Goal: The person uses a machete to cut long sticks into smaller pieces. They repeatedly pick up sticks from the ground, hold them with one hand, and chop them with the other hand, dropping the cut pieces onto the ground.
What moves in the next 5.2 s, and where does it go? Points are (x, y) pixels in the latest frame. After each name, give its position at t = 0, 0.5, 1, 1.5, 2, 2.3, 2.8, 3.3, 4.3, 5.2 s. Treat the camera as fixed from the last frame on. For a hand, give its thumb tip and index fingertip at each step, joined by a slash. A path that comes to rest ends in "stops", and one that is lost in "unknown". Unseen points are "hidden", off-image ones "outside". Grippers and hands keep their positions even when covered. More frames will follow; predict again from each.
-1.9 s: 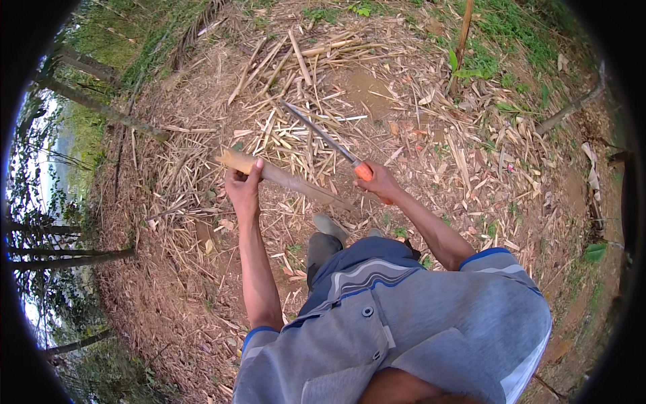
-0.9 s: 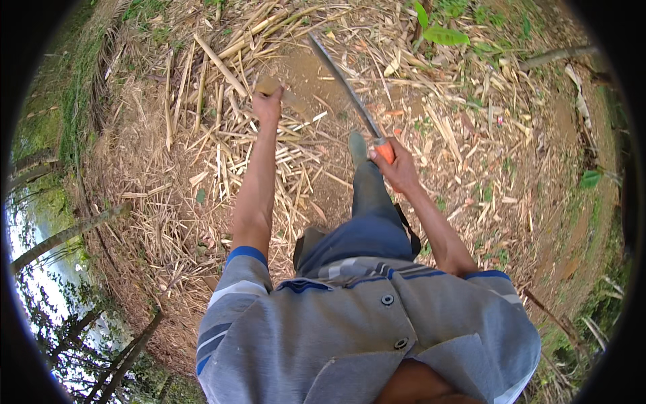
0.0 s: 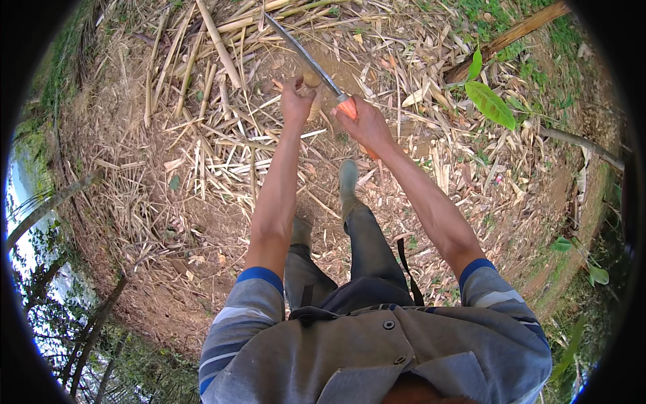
machete with orange handle: (325, 79) (331, 82) (347, 60) (357, 70) (340, 46) (326, 63) (315, 47) (312, 45) (346, 3) (317, 10)
short bamboo stick: (311, 89) (315, 92) (322, 83) (316, 77) (316, 77) (300, 74) (301, 66) (295, 69) (298, 30) (287, 28)
left hand: (315, 88)/(306, 81) (306, 79)/(302, 72) (313, 83)/(310, 78) (285, 162)/(278, 158) (288, 235)/(281, 229) (289, 238)/(283, 232) (363, 126)/(337, 109) (380, 93)/(370, 88) (404, 22)/(391, 21) (370, 8)/(361, 12)
right hand: (339, 113)/(354, 109) (337, 111)/(345, 113) (347, 103)/(360, 98) (370, 112)/(384, 113) (353, 77)/(368, 80) (338, 78)/(350, 80) (318, 77)/(323, 79) (329, 80)/(337, 72) (354, 18)/(364, 15) (327, 17)/(331, 16)

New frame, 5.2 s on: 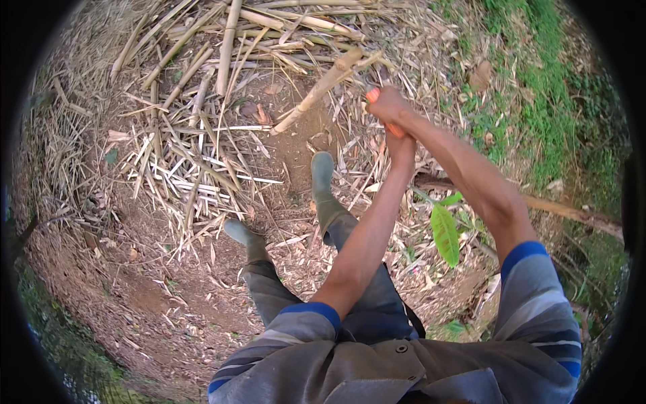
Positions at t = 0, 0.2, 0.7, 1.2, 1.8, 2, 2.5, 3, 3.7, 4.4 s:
machete with orange handle: (361, 85) (306, 109) (301, 100) (317, 93) (294, 94) (288, 133) (283, 143) (289, 148) (282, 163) (304, 112)
short bamboo stick: (318, 91) (303, 95) (296, 71) (318, 96) (275, 85) (271, 88) (256, 88) (230, 91) (208, 110) (250, 99)
left hand: (416, 126)/(401, 117) (355, 157)/(334, 145) (298, 61)/(289, 54) (365, 68)/(357, 68) (257, 40)/(272, 48) (249, 48)/(264, 54) (223, 44)/(238, 47) (184, 85)/(214, 75) (154, 111)/(186, 100) (218, 63)/(238, 66)
right hand: (366, 102)/(370, 102) (311, 142)/(317, 140) (309, 123)/(315, 120) (338, 108)/(339, 98) (290, 120)/(295, 118) (286, 156)/(290, 156) (285, 165)/(289, 165) (296, 172)/(297, 172) (284, 185)/(288, 184) (284, 130)/(289, 128)

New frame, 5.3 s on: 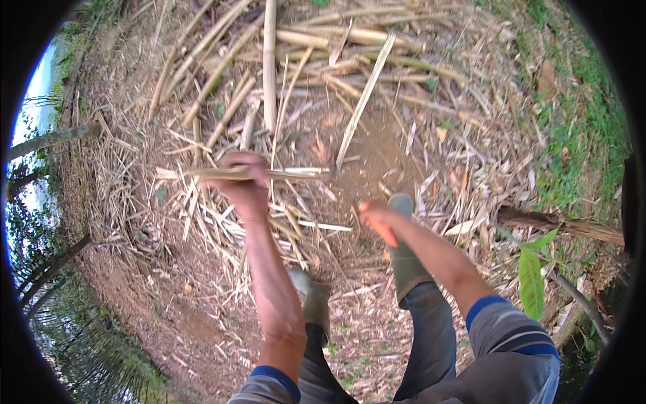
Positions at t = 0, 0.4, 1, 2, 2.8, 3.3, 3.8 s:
machete with orange handle: (359, 200) (418, 211) (478, 278) (481, 284) (500, 250) (515, 216) (543, 153)
short bamboo stick: (252, 174) (140, 245) hidden hidden hidden hidden hidden
split bamboo strip: (365, 98) (365, 98) (365, 98) (189, 143) hidden hidden hidden
long thick bamboo pole: (270, 61) (270, 61) (270, 61) (270, 61) (270, 55) (184, 39) (127, 68)
left hand: (200, 181)/(252, 165) (49, 218)/(100, 187) (345, 171)/(334, 147) (212, 172)/(187, 164) (279, 116)/(265, 115) (177, 229)/(228, 221) (104, 268)/(166, 260)
right hand: (360, 219)/(362, 217) (431, 256)/(431, 247) (478, 306)/(479, 304) (477, 321)/(481, 321) (520, 263)/(523, 267) (508, 245)/(510, 245) (536, 187)/(534, 188)

